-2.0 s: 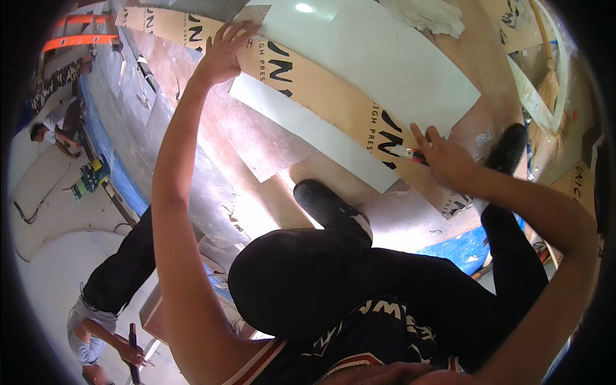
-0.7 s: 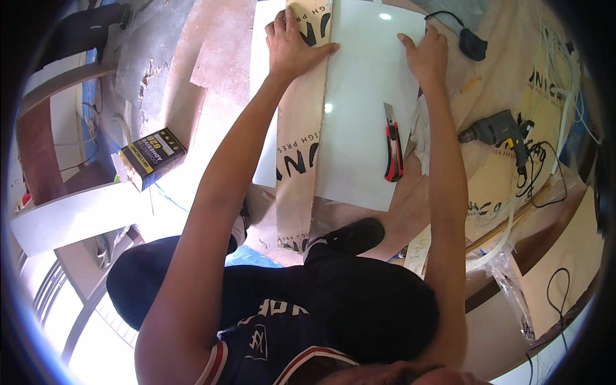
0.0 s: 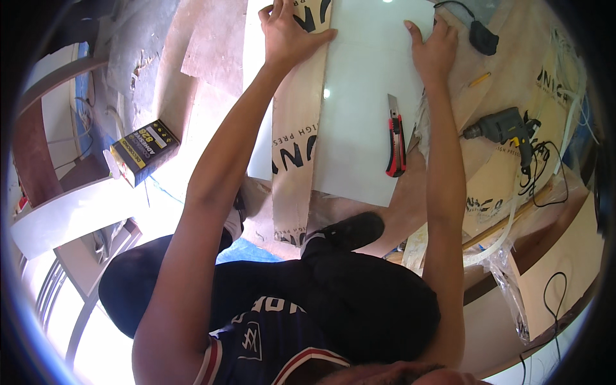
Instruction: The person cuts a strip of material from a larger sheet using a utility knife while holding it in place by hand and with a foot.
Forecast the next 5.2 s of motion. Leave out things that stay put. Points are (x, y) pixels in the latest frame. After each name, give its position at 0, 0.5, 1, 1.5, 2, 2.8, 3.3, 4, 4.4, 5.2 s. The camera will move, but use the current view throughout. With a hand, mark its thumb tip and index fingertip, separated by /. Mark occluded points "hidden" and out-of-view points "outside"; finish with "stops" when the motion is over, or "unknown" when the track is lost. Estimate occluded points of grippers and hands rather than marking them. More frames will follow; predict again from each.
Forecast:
long tan printed laminate strip: (307, 27) (307, 23) (307, 24) (305, 24) (305, 29) (302, 20) (305, 9) stops
left hand: (333, 34)/outside (333, 32)/outside (335, 28)/outside (333, 26)/outside (314, 39)/(284, 7) (324, 76)/(289, 25) (333, 20)/outside (326, 18)/outside (327, 17)/outside (331, 20)/outside
right hand: (405, 23)/(434, 16) (404, 21)/(435, 15) (409, 22)/(438, 15) (409, 21)/(438, 14) (412, 22)/(440, 15) (351, 133)/(356, 133) (297, 218)/(308, 213) (294, 220)/(300, 207) stops

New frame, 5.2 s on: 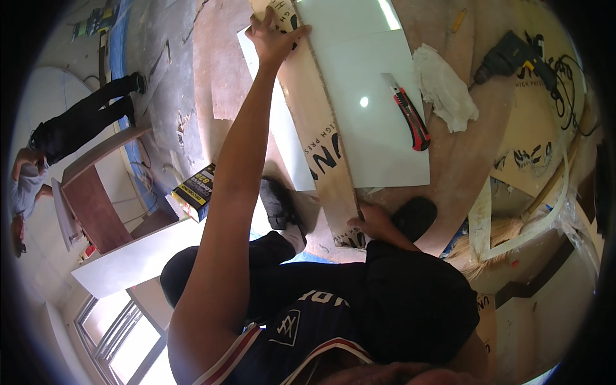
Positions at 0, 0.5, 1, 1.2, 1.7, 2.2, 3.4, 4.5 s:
red and black utility knife: (409, 115) (409, 115) (409, 115) (409, 115) (409, 115) (406, 105) (402, 75) (391, 65)
long tan printed laminate strip: (287, 33) (285, 35) (286, 35) (286, 34) (282, 35) (290, 31) (310, 49) (288, 42)
left hand: (312, 33)/(269, 12) (311, 32)/(270, 12) (311, 30)/(270, 13) (310, 33)/(268, 13) (293, 24)/(269, 10) (276, 16)/outside (299, 21)/outside (284, 25)/outside
right hand: (349, 223)/(354, 209) (351, 223)/(354, 209) (350, 223)/(355, 210) (351, 223)/(354, 210) (349, 222)/(355, 212) (405, 112)/(415, 93) (389, 58)/(401, 60) (386, 53)/(390, 53)

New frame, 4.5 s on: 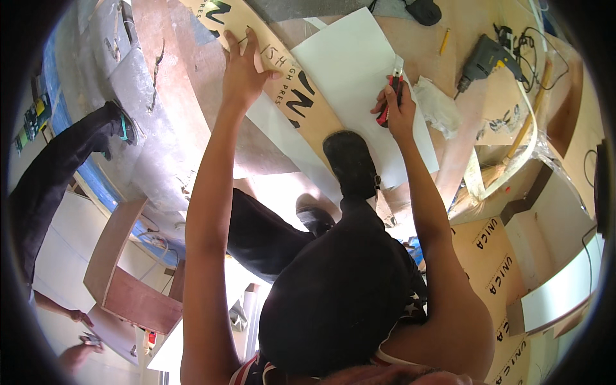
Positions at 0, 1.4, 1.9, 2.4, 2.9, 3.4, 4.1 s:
left hand: (279, 72)/(251, 29) (256, 19)/(212, 29) (257, 24)/(202, 40) (252, 24)/(210, 37) (254, 22)/(215, 31) (255, 22)/(218, 29) (252, 23)/(220, 33)

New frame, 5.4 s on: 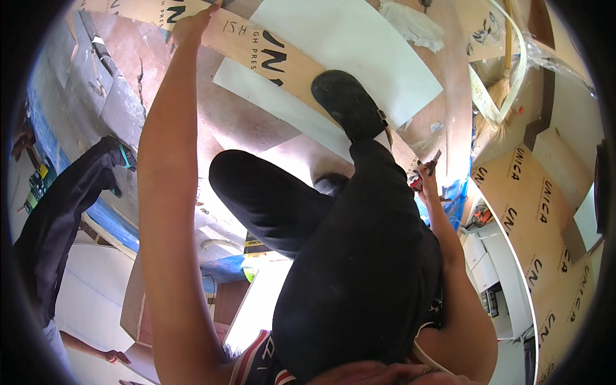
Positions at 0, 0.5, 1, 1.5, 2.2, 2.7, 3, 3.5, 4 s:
red and black utility knife: (424, 171) (428, 174) (426, 170) (439, 173) (391, 109) (416, 150) (417, 147) (413, 144) (418, 152)
left hand: (218, 5)/(197, 21) (219, 10)/(191, 14) (221, 5)/(194, 21) (223, 8)/(180, 26) (213, 12)/(189, 33) (214, 9)/(183, 33) (217, 6)/(185, 28) (213, 8)/(182, 28) (222, 1)/(175, 32)
right hand: (420, 165)/(424, 161) (422, 169)/(422, 163) (420, 165)/(420, 162) (431, 166)/(434, 163) (391, 112)/(390, 88) (411, 152)/(409, 150) (410, 150)/(409, 149) (406, 147)/(406, 144) (413, 154)/(413, 150)

